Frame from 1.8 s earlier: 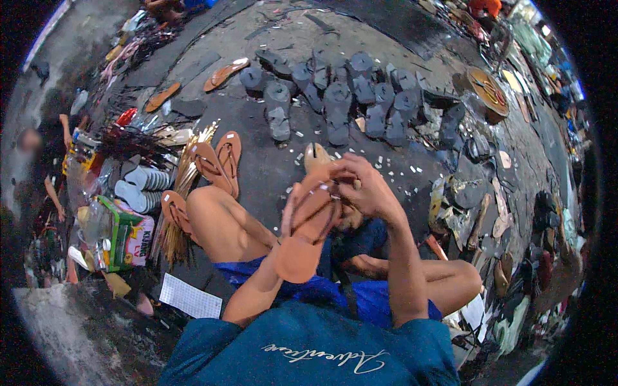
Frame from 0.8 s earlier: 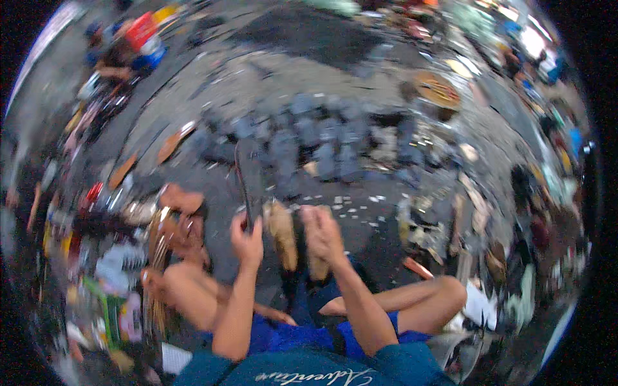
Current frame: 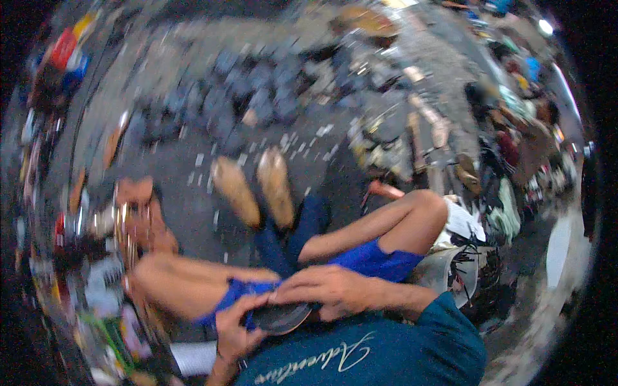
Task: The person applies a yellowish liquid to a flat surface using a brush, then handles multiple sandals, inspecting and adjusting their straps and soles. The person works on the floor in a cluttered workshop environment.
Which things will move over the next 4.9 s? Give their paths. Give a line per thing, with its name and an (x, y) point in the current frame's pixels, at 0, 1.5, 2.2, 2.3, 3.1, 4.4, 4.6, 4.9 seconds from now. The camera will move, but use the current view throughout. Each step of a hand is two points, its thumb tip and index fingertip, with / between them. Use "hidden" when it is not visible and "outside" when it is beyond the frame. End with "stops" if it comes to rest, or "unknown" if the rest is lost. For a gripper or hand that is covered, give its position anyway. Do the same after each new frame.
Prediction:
tan flip-flop with dark sole: (284, 315) (204, 262) (200, 248) (205, 240) (210, 243) (298, 264) (300, 276) (304, 270)
wooden shoe last: (236, 191) (250, 267) (205, 273) (207, 266) (219, 259) (318, 276) (324, 287) (324, 284)
left hand: (279, 323)/(264, 298) (200, 251)/(212, 237) (191, 265)/(213, 236) (192, 260)/(213, 234) (195, 271)/(219, 241) (269, 288)/(269, 292) (295, 311)/(297, 321) (292, 323)/(304, 325)
right hand: (317, 318)/(276, 301) (298, 269)/(283, 255) (237, 294)/(225, 263) (237, 291)/(225, 259) (269, 291)/(261, 246) (352, 284)/(306, 259) (362, 298)/(318, 274) (370, 310)/(319, 273)

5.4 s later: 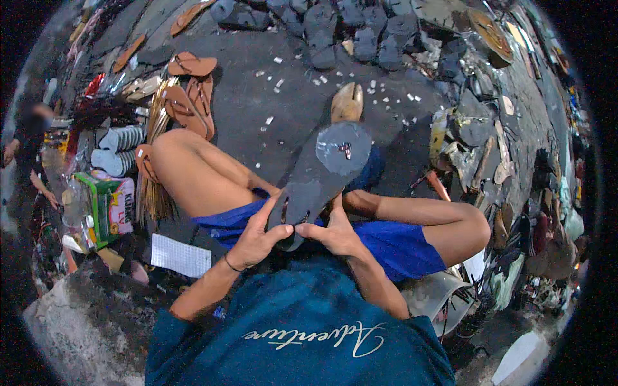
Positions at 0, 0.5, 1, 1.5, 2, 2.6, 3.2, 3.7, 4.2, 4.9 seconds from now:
tan flip-flop with dark sole: (321, 181) (319, 177) (231, 82) (187, 65) stops
tan flip-flop with dark sole: (238, 14) (238, 14) (238, 14) (238, 14) (223, 12) (337, 224) (299, 261) (268, 198) (238, 150) (225, 141)
wooden shoe last: (328, 207) (328, 210) (285, 112) (291, 97) (290, 103) (299, 93) (299, 93) (299, 93) (300, 166) (220, 160)
left hand: (291, 225)/(289, 191) (286, 226)/(287, 199) (199, 69)/(229, 56) (251, 34)/(228, 40) (243, 19)/(224, 24) (297, 255)/(316, 186) (287, 275)/(295, 256) (263, 204)/(254, 171) (223, 140)/(254, 122) (195, 165)/(241, 135)
right hand: (297, 227)/(327, 180) (298, 232)/(331, 178) (296, 132)/(304, 110) (294, 124)/(307, 101) (291, 127)/(304, 104) (363, 238)/(358, 219) (338, 296)/(323, 257) (296, 118)/(318, 97) (342, 201)/(335, 180) (246, 201)/(253, 159)

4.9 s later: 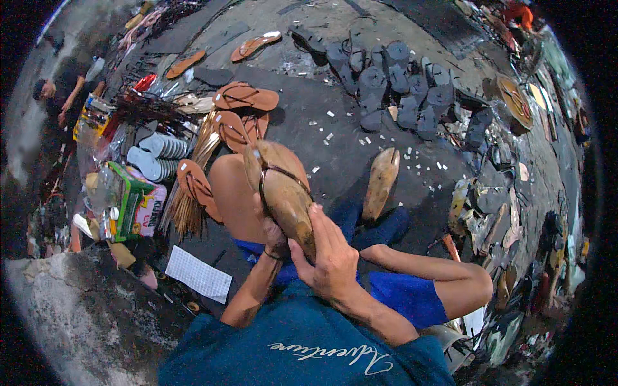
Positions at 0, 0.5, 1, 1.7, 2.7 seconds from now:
tan flip-flop with dark sole: (288, 183) (358, 187) (342, 215) (353, 198) (384, 260)
wooden shoe last: (285, 200) (335, 201) (323, 231) (337, 212) (405, 274)
left hand: (252, 197)/(298, 180) (295, 215)/(343, 191) (288, 258)/(315, 216) (324, 261)/(315, 190) (344, 295)/(334, 304)
right hand: (299, 240)/(317, 206) (339, 258)/(366, 197) (353, 264)/(342, 247) (366, 260)/(366, 231) (423, 307)/(390, 273)

